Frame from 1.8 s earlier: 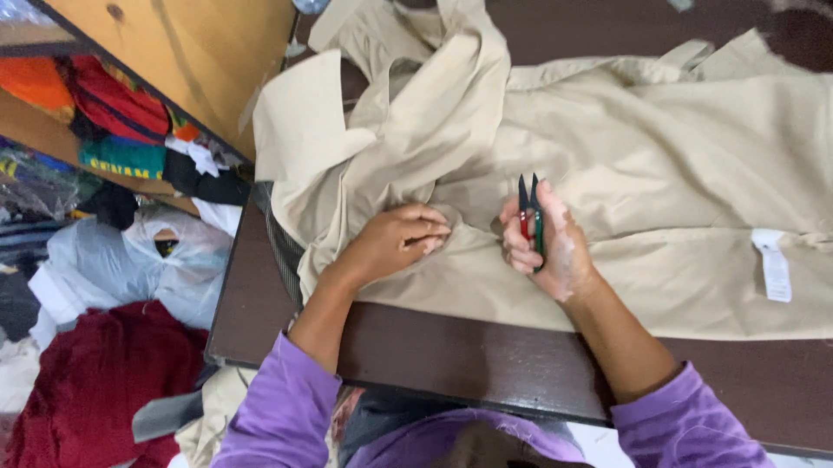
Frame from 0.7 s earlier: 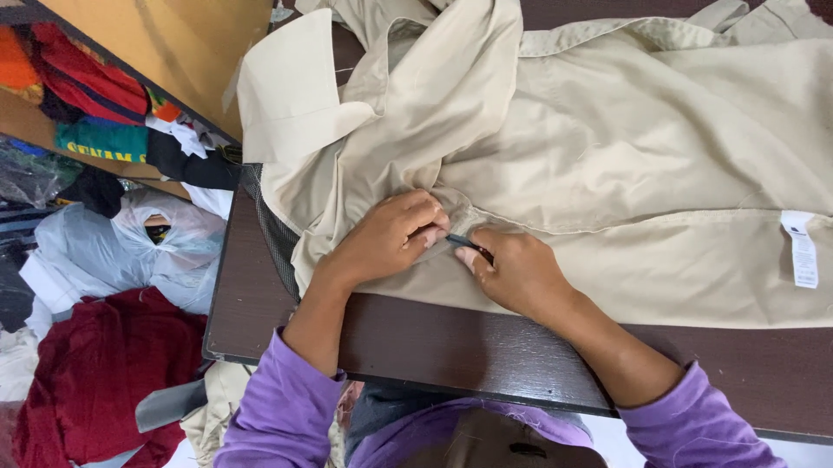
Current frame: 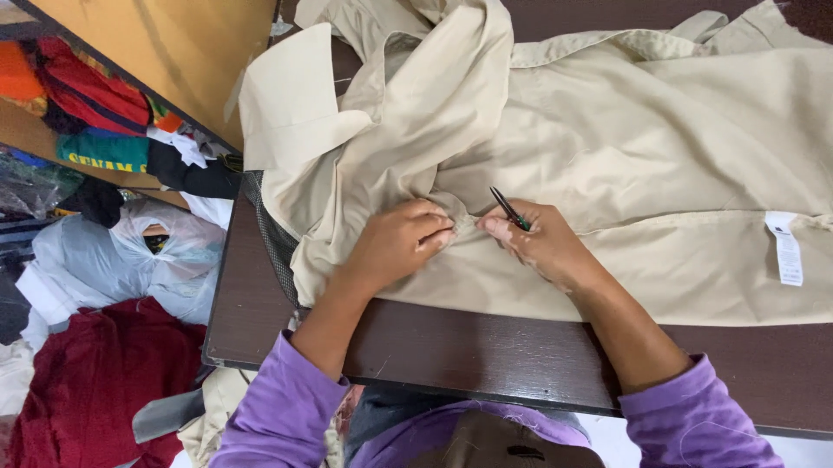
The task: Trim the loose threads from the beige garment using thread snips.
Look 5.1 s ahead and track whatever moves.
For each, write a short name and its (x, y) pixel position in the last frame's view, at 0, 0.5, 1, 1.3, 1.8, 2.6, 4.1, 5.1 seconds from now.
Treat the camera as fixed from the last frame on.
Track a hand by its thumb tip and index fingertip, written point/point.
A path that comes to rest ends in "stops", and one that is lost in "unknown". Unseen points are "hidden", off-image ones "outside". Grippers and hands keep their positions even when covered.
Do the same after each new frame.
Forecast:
thread snips: (512, 211) (514, 209) (516, 208) (507, 230) (482, 229) (508, 206) (479, 241) (506, 232)
left hand: (450, 235)/(450, 223) (459, 227)/(452, 228) (464, 243)/(453, 215) (454, 227)/(452, 227) (453, 229)/(448, 227) (455, 227)/(461, 220) (450, 225)/(451, 221) (434, 239)/(444, 236)
right hand: (486, 223)/(482, 228) (490, 215)/(489, 228) (494, 216)/(491, 228) (477, 227)/(473, 224) (480, 237)/(475, 218) (493, 208)/(494, 220) (475, 248)/(488, 235) (493, 245)/(500, 252)

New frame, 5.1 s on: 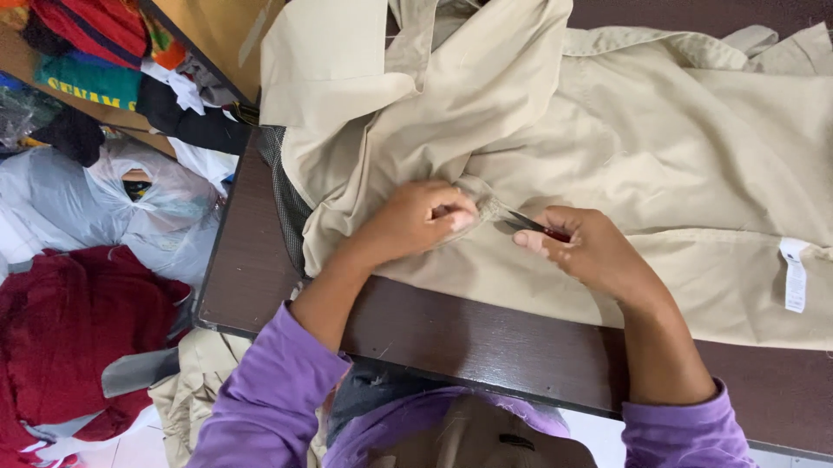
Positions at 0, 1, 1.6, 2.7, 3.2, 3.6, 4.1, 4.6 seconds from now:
thread snips: (534, 226) (489, 235) (490, 236) (558, 230) (487, 241) (489, 287) (672, 322) outside
beige shirt with white label: (566, 179) (566, 179) (564, 178) (564, 178) (561, 177) (558, 170) (512, 145) (620, 174)
left hand: (454, 224)/(465, 222) (461, 219)/(460, 220) (465, 215)/(461, 219) (479, 223)/(488, 215) (459, 216)/(488, 204) (471, 213)/(487, 186) (421, 174)/(435, 140) (633, 234)/(655, 211)
right hand: (519, 238)/(523, 245) (481, 246)/(497, 228) (481, 243)/(493, 229) (531, 235)/(526, 236) (491, 253)/(486, 234) (472, 305)/(450, 293) (646, 313)/(632, 295) outside

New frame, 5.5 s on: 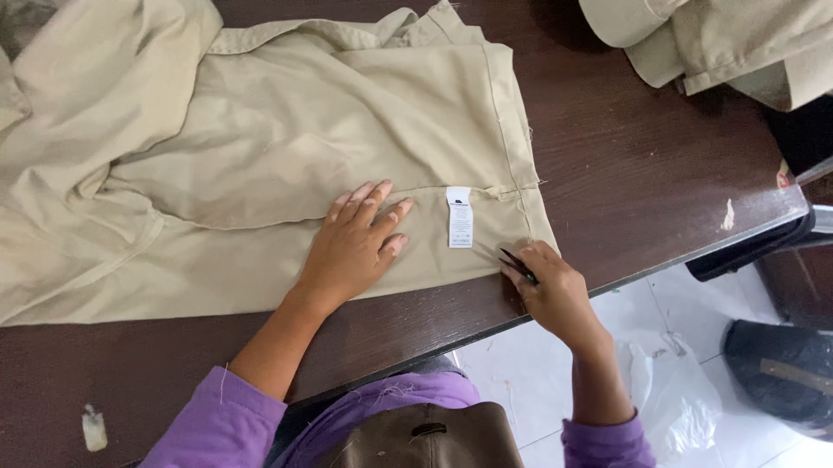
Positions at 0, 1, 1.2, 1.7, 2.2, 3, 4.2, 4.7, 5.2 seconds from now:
thread snips: (519, 266) (547, 223) (567, 218) (534, 217) (534, 227) (537, 215) (578, 205) (573, 265) (475, 193)
beige shirt with white label: (228, 166) (237, 166) (237, 167) (227, 170) (231, 169) (238, 166) (235, 164) (240, 169) (238, 184)
left hand: (405, 239)/(405, 209) (511, 215)/(525, 205) (515, 230)/(525, 202) (502, 210)/(509, 205) (508, 202)/(512, 196) (502, 194)/(505, 189) (467, 181)/(468, 184) unknown
right hand: (503, 273)/(506, 256) (533, 222)/(538, 223) (548, 217)/(541, 225) (524, 221)/(527, 224) (529, 232)/(540, 226) (528, 221)/(542, 214) (559, 208)/(566, 204) (548, 261)/(543, 260) (459, 198)/(469, 212)

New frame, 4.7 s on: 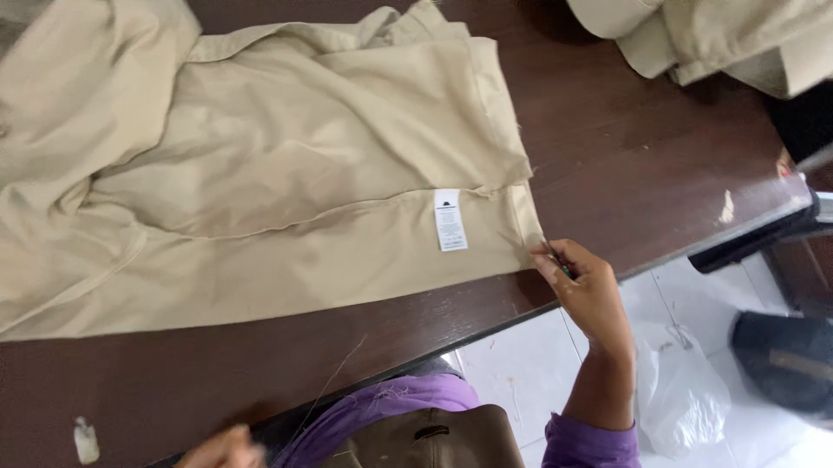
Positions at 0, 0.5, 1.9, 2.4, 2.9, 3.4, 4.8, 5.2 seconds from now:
thread snips: (561, 261) (458, 192) (419, 186) (438, 183) (441, 251) (435, 213) (440, 193) (409, 163)
beige shirt with white label: (215, 175) (218, 190) (230, 183) (224, 181) (209, 183) (207, 184) (243, 183) (200, 192)
right hand: (536, 259)/(531, 257) (442, 197)/(454, 210) (426, 195)/(413, 183) (428, 209)/(417, 193) (448, 258)/(428, 230) (423, 222)/(433, 213) (437, 204)/(440, 178) (396, 167)/(402, 148)

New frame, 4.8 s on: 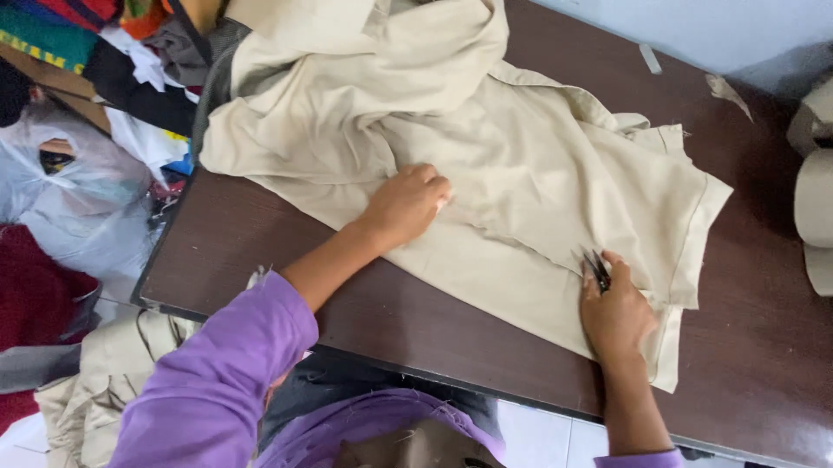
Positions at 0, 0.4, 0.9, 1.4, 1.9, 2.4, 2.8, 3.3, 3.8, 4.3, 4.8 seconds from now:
thread snips: (597, 269) (593, 232) (499, 211) (480, 213) (475, 213) (478, 213) (480, 211) (487, 202) (485, 206) (505, 209) (487, 213)
beige shirt with white label: (462, 169) (446, 164) (437, 151) stops
left hand: (443, 205)/(444, 201) (437, 194)/(453, 197) (442, 209)/(461, 193) (437, 207)/(455, 189) (436, 206)/(453, 189) (436, 206)/(453, 188) (437, 207)/(455, 189) (436, 207)/(457, 188) (452, 198)/(454, 197) (457, 202)/(457, 204) (455, 189)/(457, 185)
right hand: (590, 276)/(605, 258) (581, 228)/(591, 217) (486, 217)/(498, 195) (468, 217)/(478, 206) (462, 217)/(474, 208) (466, 219)/(476, 206) (471, 220)/(477, 198) (464, 209)/(476, 180) (465, 208)/(482, 186) (482, 208)/(499, 193) (465, 218)/(478, 201)

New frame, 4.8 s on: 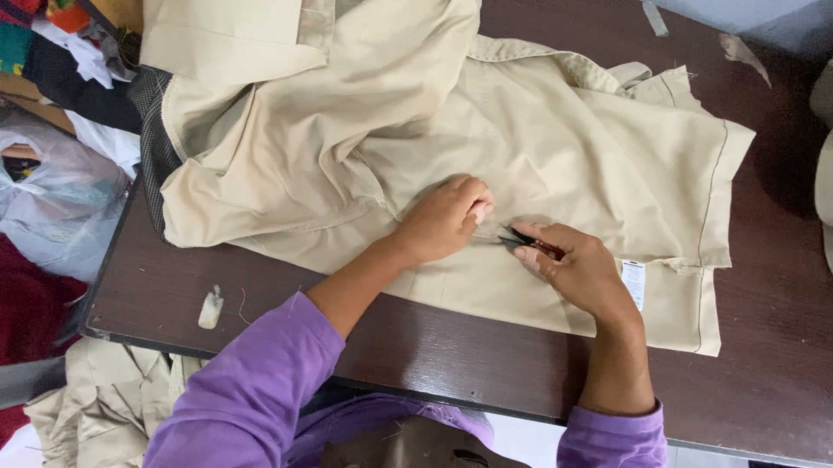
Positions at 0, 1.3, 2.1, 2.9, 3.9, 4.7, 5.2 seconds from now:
thread snips: (534, 242) (513, 236) (468, 205) (466, 218) (453, 231) (427, 233) (422, 228)
left hand: (480, 214)/(480, 209) (423, 218)/(424, 219) (417, 207)/(412, 221) (406, 218)/(406, 216) (387, 197)/(398, 190) (392, 210)/(391, 206) (392, 210)/(391, 208)
right hand: (511, 254)/(515, 226) (491, 243)/(497, 217) (449, 209)/(454, 184) (447, 226)/(448, 203) (432, 236)/(432, 211) (412, 238)/(413, 214) (405, 233)/(406, 214)

